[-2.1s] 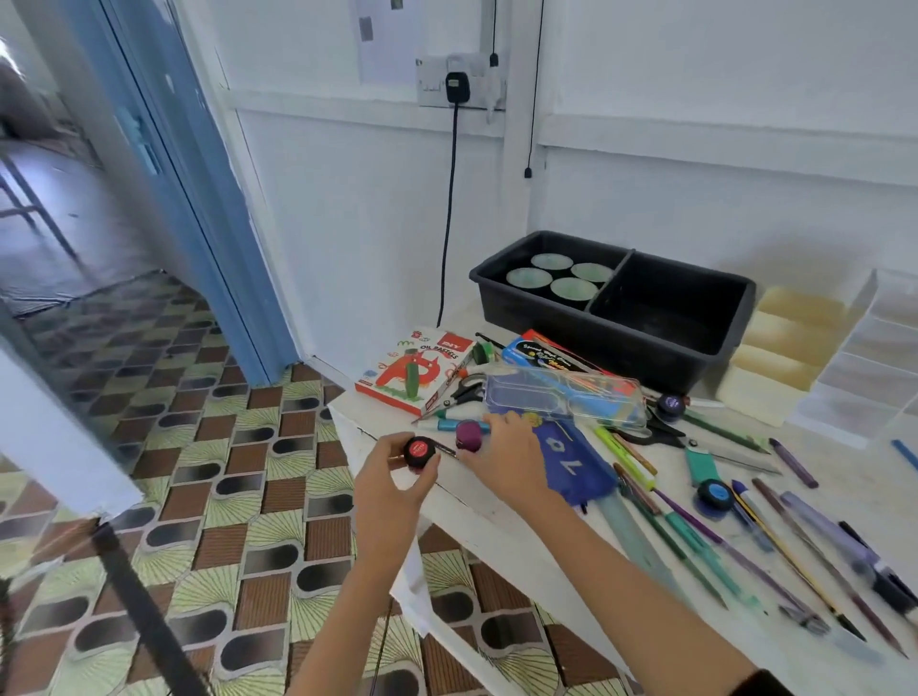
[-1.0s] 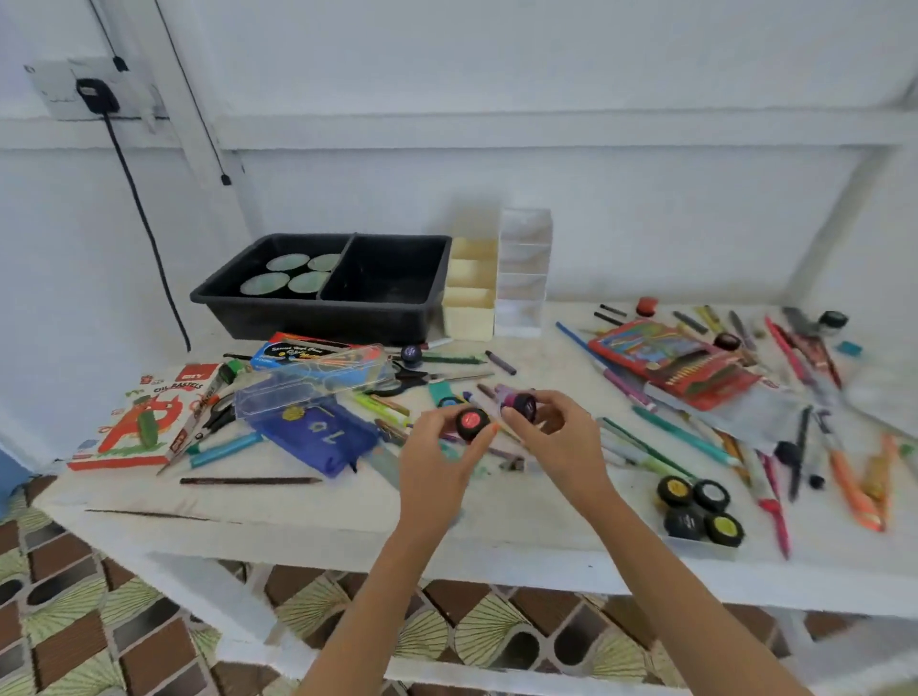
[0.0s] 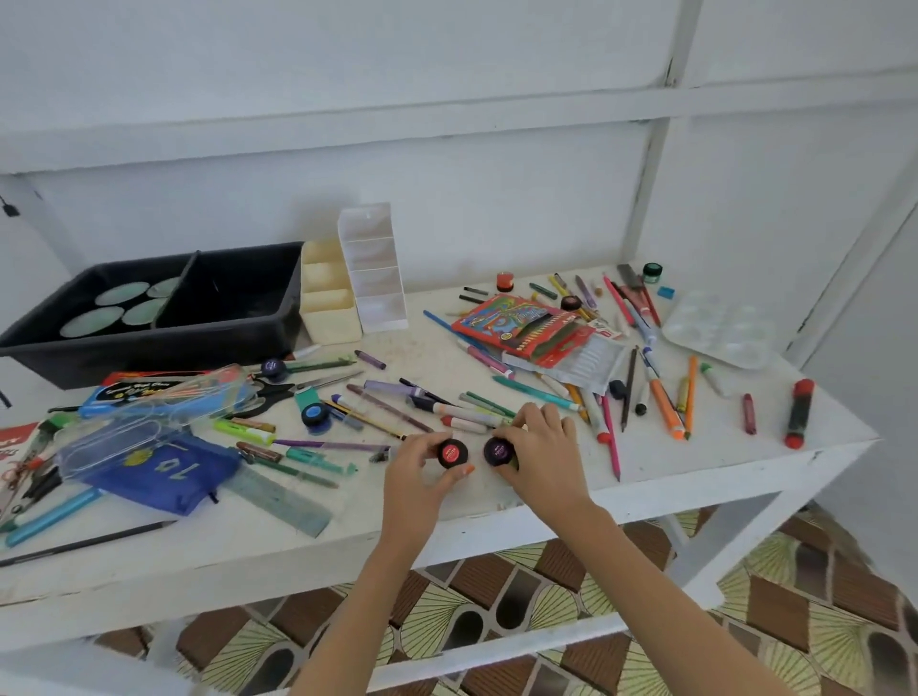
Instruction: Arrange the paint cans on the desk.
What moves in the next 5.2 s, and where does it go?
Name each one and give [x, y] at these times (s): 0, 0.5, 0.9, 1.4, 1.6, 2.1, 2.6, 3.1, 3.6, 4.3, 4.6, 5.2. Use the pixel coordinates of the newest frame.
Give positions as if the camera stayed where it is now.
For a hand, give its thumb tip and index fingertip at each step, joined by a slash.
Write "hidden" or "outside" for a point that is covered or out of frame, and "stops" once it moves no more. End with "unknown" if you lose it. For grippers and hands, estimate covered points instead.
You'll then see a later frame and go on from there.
light blue paint can: [316, 418] [316, 418] [316, 418] [316, 418] [316, 418] [316, 418] [316, 418] [304, 411] [320, 372] [421, 382] [472, 416] [504, 468]
dark blue paint can: [274, 370] [274, 370] [274, 370] [274, 370] [274, 370] [274, 370] [274, 370] [274, 370] [274, 368] [357, 394] [425, 437] [464, 474]
left hand: [473, 465]/[458, 437] [480, 464]/[466, 441] [476, 466]/[462, 441] [440, 452]/[445, 425] [472, 461]/[465, 431] [433, 462]/[432, 426] [291, 444]/[290, 412] [244, 393]/[244, 374] [280, 366]/[272, 348] [376, 393]/[362, 380] [448, 440]/[432, 414] [480, 474]/[467, 449]
right hand: [503, 485]/[505, 457] [506, 445]/[494, 440] [499, 449]/[495, 436] [549, 424]/[526, 407] [500, 458]/[498, 427] [494, 452]/[487, 417] [326, 422]/[316, 408] [285, 416]/[293, 396] [303, 377]/[313, 358] [406, 393]/[414, 365] [455, 430]/[462, 398] [490, 479]/[487, 444]

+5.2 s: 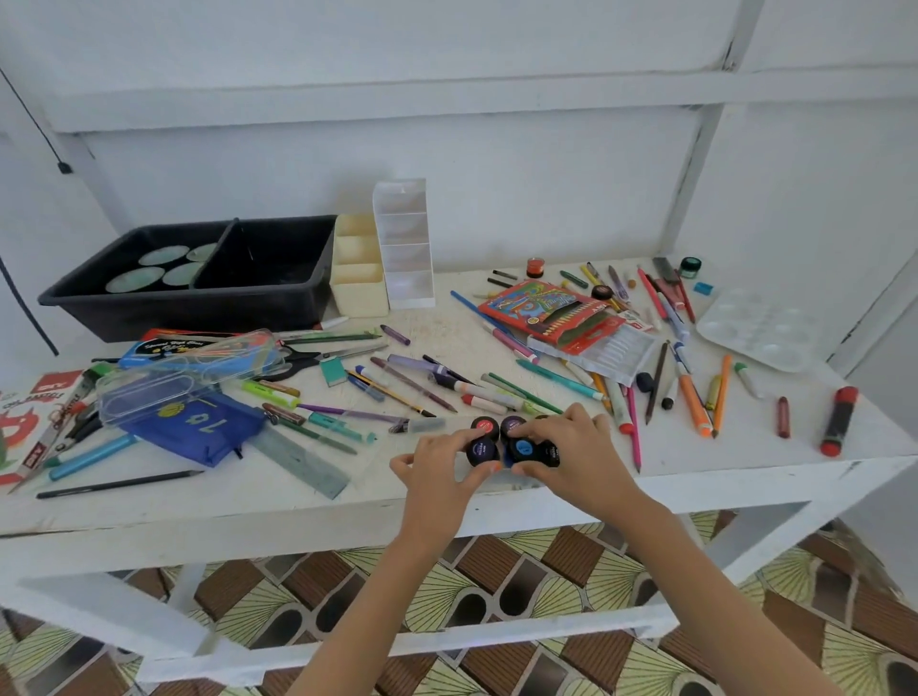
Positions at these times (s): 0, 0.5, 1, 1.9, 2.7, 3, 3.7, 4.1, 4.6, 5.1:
green paint can: [96, 373] [96, 373] [96, 373] [96, 373] [96, 373] [97, 374] [99, 375] [92, 370] [97, 357] [136, 331]
blue and red watercolour carton: [198, 349] [198, 349] [198, 349] [198, 349] [198, 349] [198, 349] [207, 354] [209, 353] [278, 343] [273, 350]
left hand: [498, 452]/[487, 426] [493, 446]/[493, 427] [491, 448]/[494, 417] [514, 420]/[523, 412] [156, 396]/[172, 376] [65, 382]/[79, 363] [113, 375]/[100, 361] [108, 369]/[92, 357] [112, 355]/[98, 338] [150, 331]/[130, 307]
right hand: [507, 458]/[507, 423] [506, 457]/[503, 438] [509, 455]/[507, 440] [547, 437]/[536, 393] [231, 378]/[220, 386] [169, 362]/[164, 361] [146, 363]/[186, 327] [157, 372]/[165, 325] [225, 356]/[231, 314] [229, 334]/[235, 322]

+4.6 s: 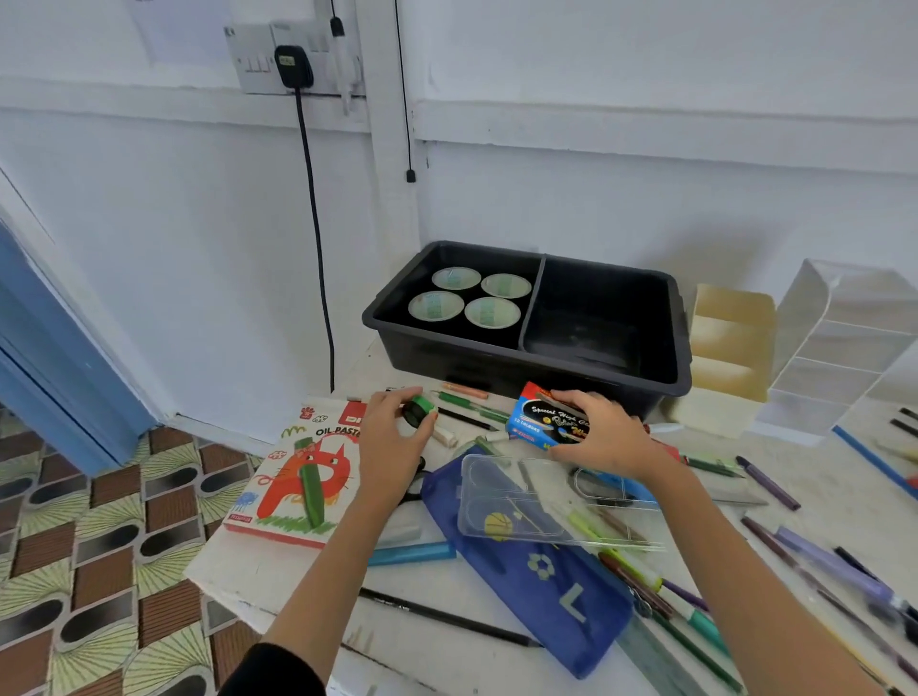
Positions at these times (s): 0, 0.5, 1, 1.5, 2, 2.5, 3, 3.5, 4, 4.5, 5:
green paint can: [417, 410] [484, 408] [751, 435] outside outside outside outside outside outside outside hidden
left hand: [432, 413]/[422, 388] [498, 412]/[483, 374] [768, 430]/[749, 391] outside outside outside outside outside outside outside outside
right hand: [545, 448]/[551, 388] [566, 428]/[565, 407] [794, 464]/[774, 453] outside outside outside outside outside outside outside outside

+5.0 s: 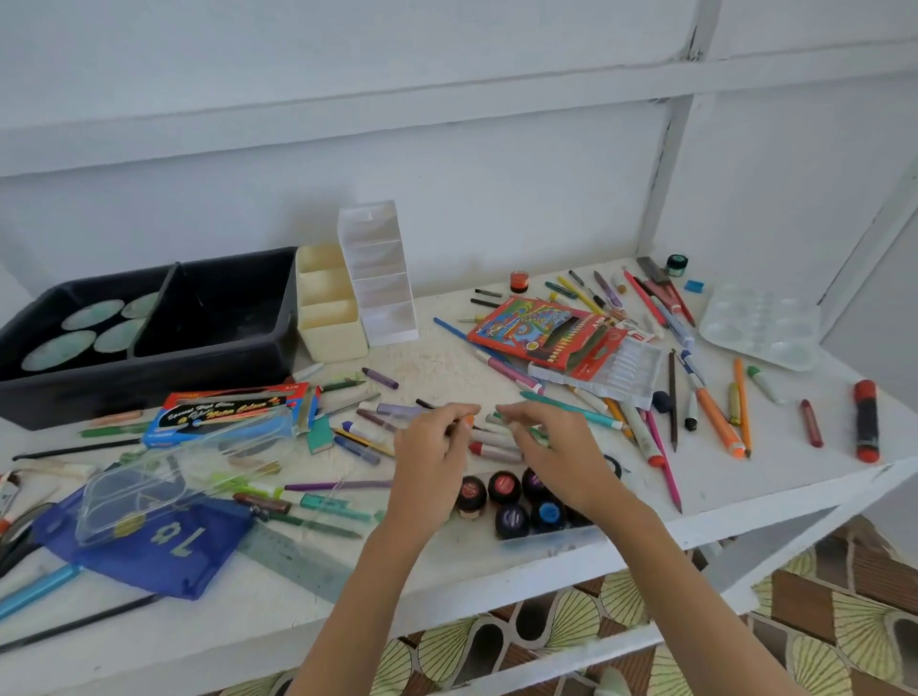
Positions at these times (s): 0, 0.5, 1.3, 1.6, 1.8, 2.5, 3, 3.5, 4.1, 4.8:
orange paint can: [518, 283] [518, 283] [522, 286] [555, 252] [611, 234] [612, 246] [522, 299] [445, 427] [433, 532] [438, 535]
teal paint can: [676, 265] [676, 265] [676, 265] [676, 265] [675, 262] [644, 255] [565, 304] [501, 427] [484, 515] [478, 522]
left hand: [465, 415]/[483, 402] [562, 300]/[568, 294] [511, 289]/[530, 274] [567, 251]/[559, 240] [623, 234]/[614, 218] [632, 242]/[615, 232] [544, 302]/[529, 282] [479, 429]/[456, 408] [465, 532]/[443, 505] [449, 524]/[438, 499]
right hand: [514, 421]/[493, 406] [611, 316]/[585, 307] [627, 277]/[607, 273] [651, 266]/[634, 256] [676, 258]/[665, 244] [638, 253]/[643, 236] [557, 309]/[565, 283] [488, 444]/[490, 411] [470, 543]/[469, 495] [466, 538]/[477, 510]

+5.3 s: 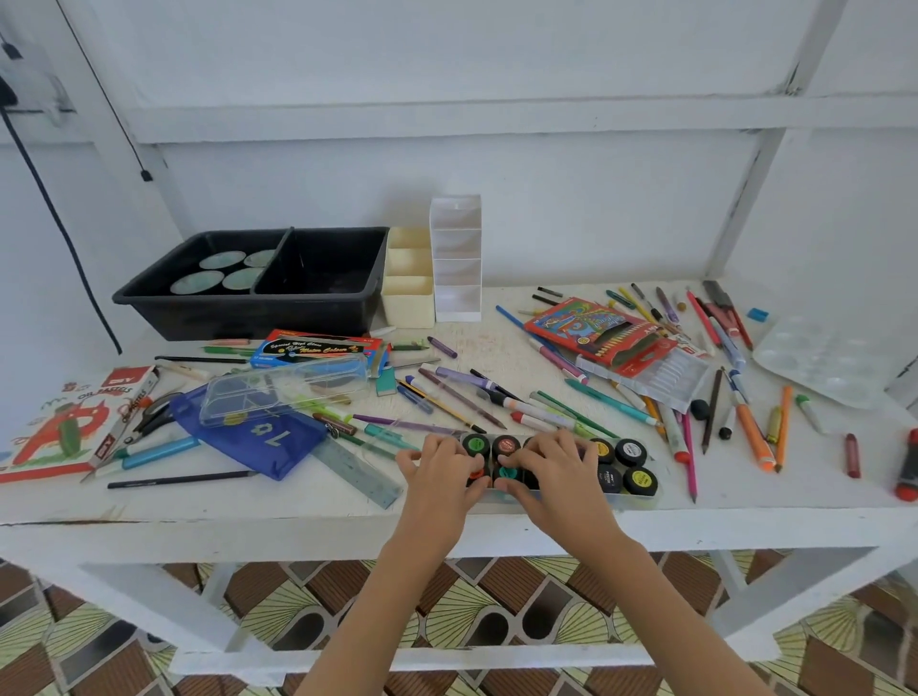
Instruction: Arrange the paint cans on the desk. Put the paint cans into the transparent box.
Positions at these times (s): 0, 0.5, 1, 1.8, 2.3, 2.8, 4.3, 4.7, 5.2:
transparent box lid: [281, 390] [281, 390] [281, 390] [287, 393] [299, 390] [422, 371] [556, 465] stops
left hand: [488, 466]/[485, 458] [503, 441]/[492, 418] [479, 442]/[478, 414] [258, 405]/[201, 374] [253, 412]/[204, 368] [366, 390]/[326, 339] [512, 477]/[461, 428] [512, 478]/[464, 426] [513, 478]/[472, 426]
right hand: [496, 481]/[508, 472] [517, 436]/[514, 441] [512, 436]/[511, 442] [314, 407]/[345, 349] [341, 401]/[363, 352] [467, 402]/[490, 359] [617, 493]/[664, 443] [620, 491]/[653, 449] [618, 492]/[640, 450]

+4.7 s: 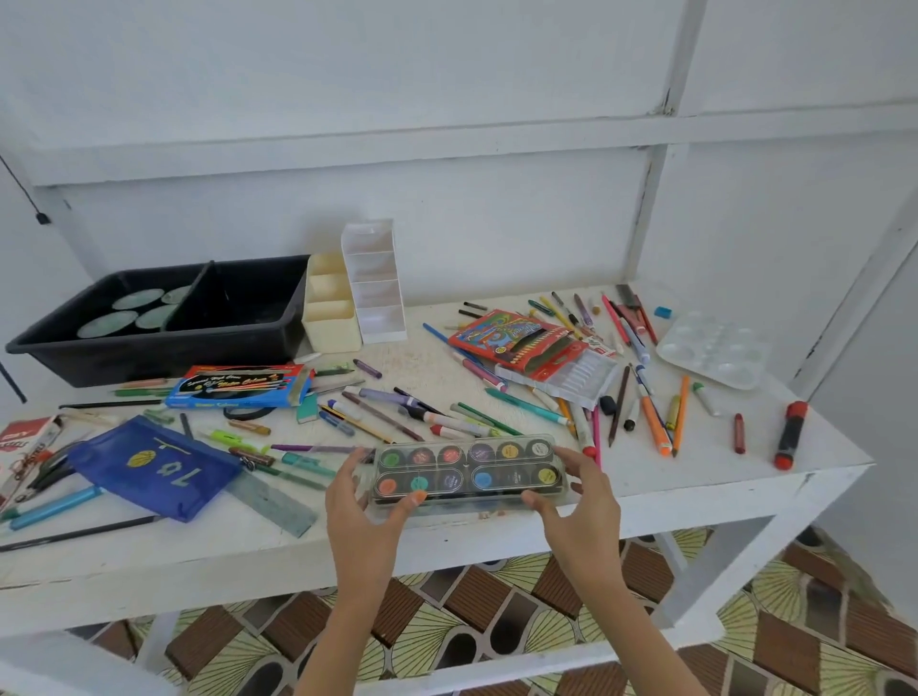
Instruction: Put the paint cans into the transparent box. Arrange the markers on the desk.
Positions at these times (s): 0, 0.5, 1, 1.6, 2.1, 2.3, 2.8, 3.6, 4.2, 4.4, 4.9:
red paint can: [450, 455] [450, 455] [455, 453] [140, 526] outside outside outside outside stops
purple paint can: [480, 453] [480, 453] [485, 452] [189, 515] outside outside outside [15, 514] stops
light blue paint can: [482, 481] [482, 481] [488, 480] [172, 553] outside outside outside outside stops
dark blue paint can: [450, 482] [450, 482] [455, 480] [125, 565] outside outside outside outside stops
green paint can: [392, 459] [392, 459] [394, 455] [42, 548] outside outside outside outside outside outside hidden
brown paint can: [420, 456] [420, 456] [424, 454] [93, 537] outside outside outside outside stops
orange paint can: [387, 487] [387, 487] [391, 483] [14, 590] outside outside outside outside outside outside hidden
teal paint can: [419, 484] [419, 484] [422, 482] [70, 577] outside outside outside outside outside outside hidden
golden yellow paint can: [509, 451] [509, 451] [517, 451] [236, 504] [14, 557] [23, 548] [48, 520] [48, 513] stops
white paint can: [539, 449] [539, 449] [546, 450] [279, 496] [64, 544] [69, 537] [93, 515] [85, 504] stops
black paint can: [515, 478] [515, 478] [523, 479] [231, 540] outside [1, 585] [27, 556] [24, 547] [22, 540] stops
lemon yellow paint can: [546, 475] [546, 475] [555, 478] [276, 530] [44, 581] [46, 575] [70, 548] [65, 541] stops
transparent box base: [466, 485] [468, 482] [475, 482] [173, 556] outside outside outside outside stops
transparent box lid: [466, 474] [467, 471] [472, 470] [152, 547] outside outside outside outside stops
clear plastic marker sleeve: hidden hidden hidden hidden hidden hidden hidden [240, 486] [349, 470] [357, 470] [430, 489]
left hand: [420, 491]/[370, 444] [421, 490]/[379, 444] [429, 500]/[400, 450] [45, 597]/outside outside outside outside [71, 477]/[54, 441] [335, 502]/[284, 444] [328, 500]/[290, 448] [367, 477]/[364, 451]
right hand: [525, 491]/[551, 447] [523, 492]/[541, 450] [509, 509]/[532, 426] [211, 602]/[247, 482] outside/[38, 523] outside/[37, 525] outside/[68, 502] [133, 465]/[176, 439] [397, 407]/[403, 383] [399, 408]/[399, 395] [493, 451]/[503, 450]

